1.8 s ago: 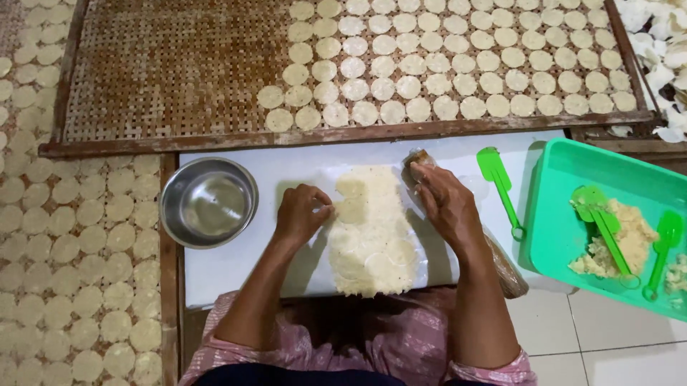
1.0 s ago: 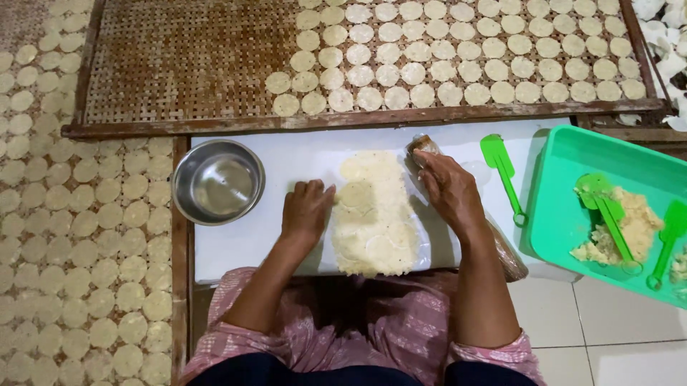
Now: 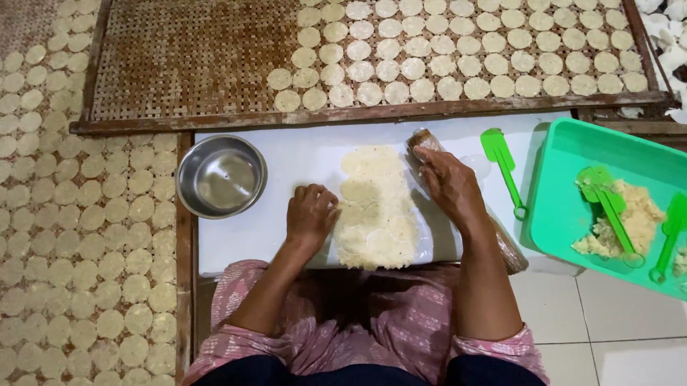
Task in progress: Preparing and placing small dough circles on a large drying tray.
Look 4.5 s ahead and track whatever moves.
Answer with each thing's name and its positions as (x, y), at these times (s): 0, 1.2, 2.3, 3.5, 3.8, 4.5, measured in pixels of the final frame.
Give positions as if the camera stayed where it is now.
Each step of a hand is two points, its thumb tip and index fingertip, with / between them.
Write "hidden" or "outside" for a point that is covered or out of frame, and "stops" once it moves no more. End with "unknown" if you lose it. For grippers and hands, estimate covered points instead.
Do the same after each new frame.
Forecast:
lump of dough trimmings: hidden hidden (338, 242) (341, 254) (326, 253) (357, 253)
left hand: (337, 213)/(333, 202) (325, 229)/(325, 217) (332, 242)/(327, 234) (332, 265)/(329, 252) (329, 264)/(322, 243) (330, 256)/(332, 244)
right hand: (423, 170)/(417, 148) (423, 174)/(417, 150) (425, 175)/(419, 152) (344, 268)/(331, 249) (339, 265)/(325, 236) (367, 265)/(356, 246)

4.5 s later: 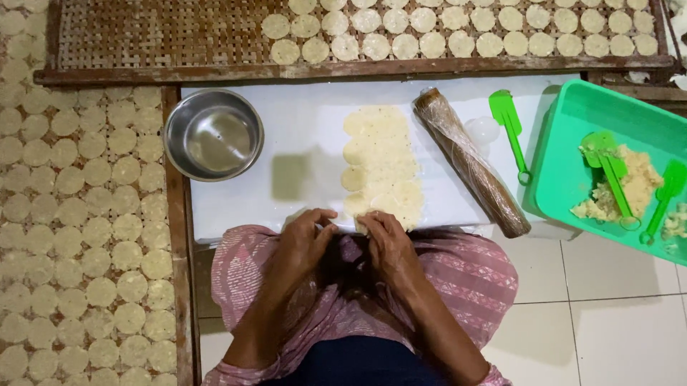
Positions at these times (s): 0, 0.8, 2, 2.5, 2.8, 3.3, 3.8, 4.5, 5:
lump of dough trimmings: (362, 225) (379, 224) (410, 220) (445, 219) (435, 220) (402, 206) (514, 82) (502, 94) (510, 86)
left hand: (333, 228)/(334, 215) (342, 228)/(341, 209) (347, 228)/(342, 218) (345, 228)/(341, 220) (355, 224)/(350, 220) (388, 220)/(394, 208) (347, 120)/(352, 103) (318, 121)/(323, 106) (327, 125)/(332, 109)
right hand: (372, 237)/(361, 218) (380, 234)/(382, 219) (401, 228)/(417, 214) (457, 227)/(464, 214) (445, 223)/(442, 212) (409, 214)/(410, 185) (532, 106)/(515, 86) (477, 117)/(483, 79) (408, 121)/(382, 109)

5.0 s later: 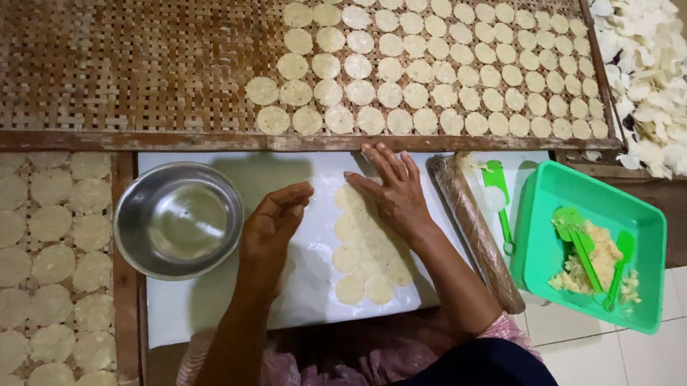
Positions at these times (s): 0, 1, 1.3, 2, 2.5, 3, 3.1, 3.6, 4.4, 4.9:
left hand: (300, 209)/(304, 188) (306, 211)/(310, 190) (306, 211)/(312, 191) (311, 214)/(316, 193) (315, 217)/(317, 195) (318, 217)/(317, 194) (321, 219)/(319, 193) (325, 221)/(323, 195) stops
right hand: (377, 188)/(351, 175) (374, 198)/(352, 180) (378, 188)/(377, 183) (417, 182)/(422, 178) (404, 188)/(394, 170) (416, 203)/(411, 195) (421, 212)/(414, 203) (405, 200)/(397, 178) (408, 209)/(410, 202) (400, 219)/(401, 208)

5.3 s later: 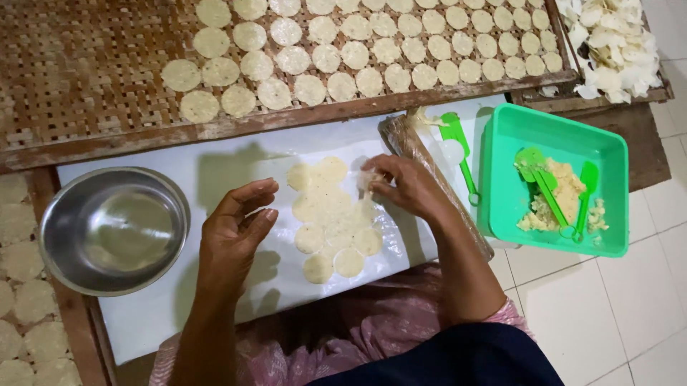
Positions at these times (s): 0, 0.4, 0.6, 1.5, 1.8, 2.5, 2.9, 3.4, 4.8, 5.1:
small dough scrap: (367, 181) (379, 182) (393, 169) (443, 122) (442, 119) hidden hidden hidden hidden hidden
left hand: (275, 214)/(270, 187) (276, 213)/(270, 185) (277, 212)/(271, 182) (279, 215)/(275, 186) (279, 217)/(273, 187) (250, 206)/(246, 180) (251, 206)/(250, 181) (255, 206)/(253, 182) stops
right hand: (371, 187)/(369, 170) (383, 180)/(381, 172) (394, 176)/(394, 161) (445, 127)/(454, 111) (443, 126)/(452, 110) (429, 133)/(412, 111) (346, 174)/(325, 160) (337, 180)/(321, 169) (330, 194)/(317, 192) (342, 186)/(332, 186)

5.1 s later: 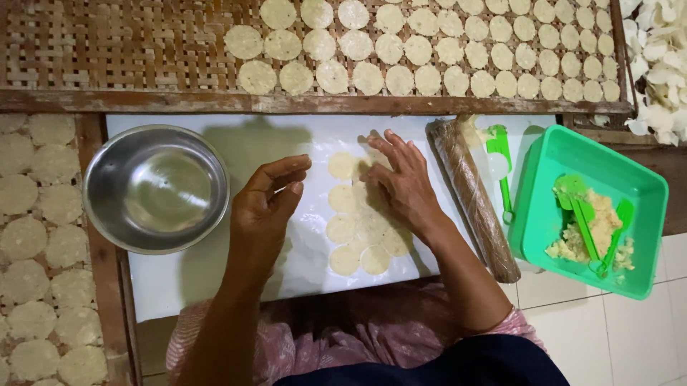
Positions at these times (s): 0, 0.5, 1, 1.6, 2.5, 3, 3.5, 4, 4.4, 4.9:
small dough scrap: hidden hidden hidden (366, 169) (363, 166) (367, 150) (358, 163) (392, 152) (394, 176) (359, 162)
right hand: (375, 182)/(365, 180) (368, 188)/(355, 183) (348, 187)/(363, 177) (372, 174)/(376, 163) (372, 170)/(365, 155) (373, 147)/(367, 130) (363, 166)/(358, 154) (399, 149)/(393, 144) (402, 177)/(397, 171) (362, 163)/(363, 150)

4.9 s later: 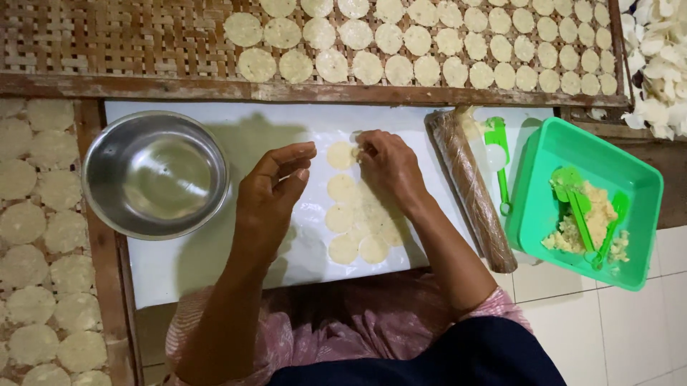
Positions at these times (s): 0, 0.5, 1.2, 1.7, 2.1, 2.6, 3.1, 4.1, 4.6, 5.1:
small dough scrap: (359, 153) (400, 151) (412, 157) (483, 123) (470, 123) hidden hidden hidden hidden hidden
tiny dough scrap: hidden hidden hidden hidden hidden hidden hidden (353, 203) (373, 196) (434, 180)
right hand: (362, 154)/(362, 141) (409, 158)/(401, 142) (423, 164)/(415, 156) (492, 125)/(501, 117) (475, 128)/(478, 111) (371, 214)/(347, 203) (373, 212)/(359, 204) (354, 216)/(353, 189) (378, 198)/(377, 189) (444, 177)/(439, 174)

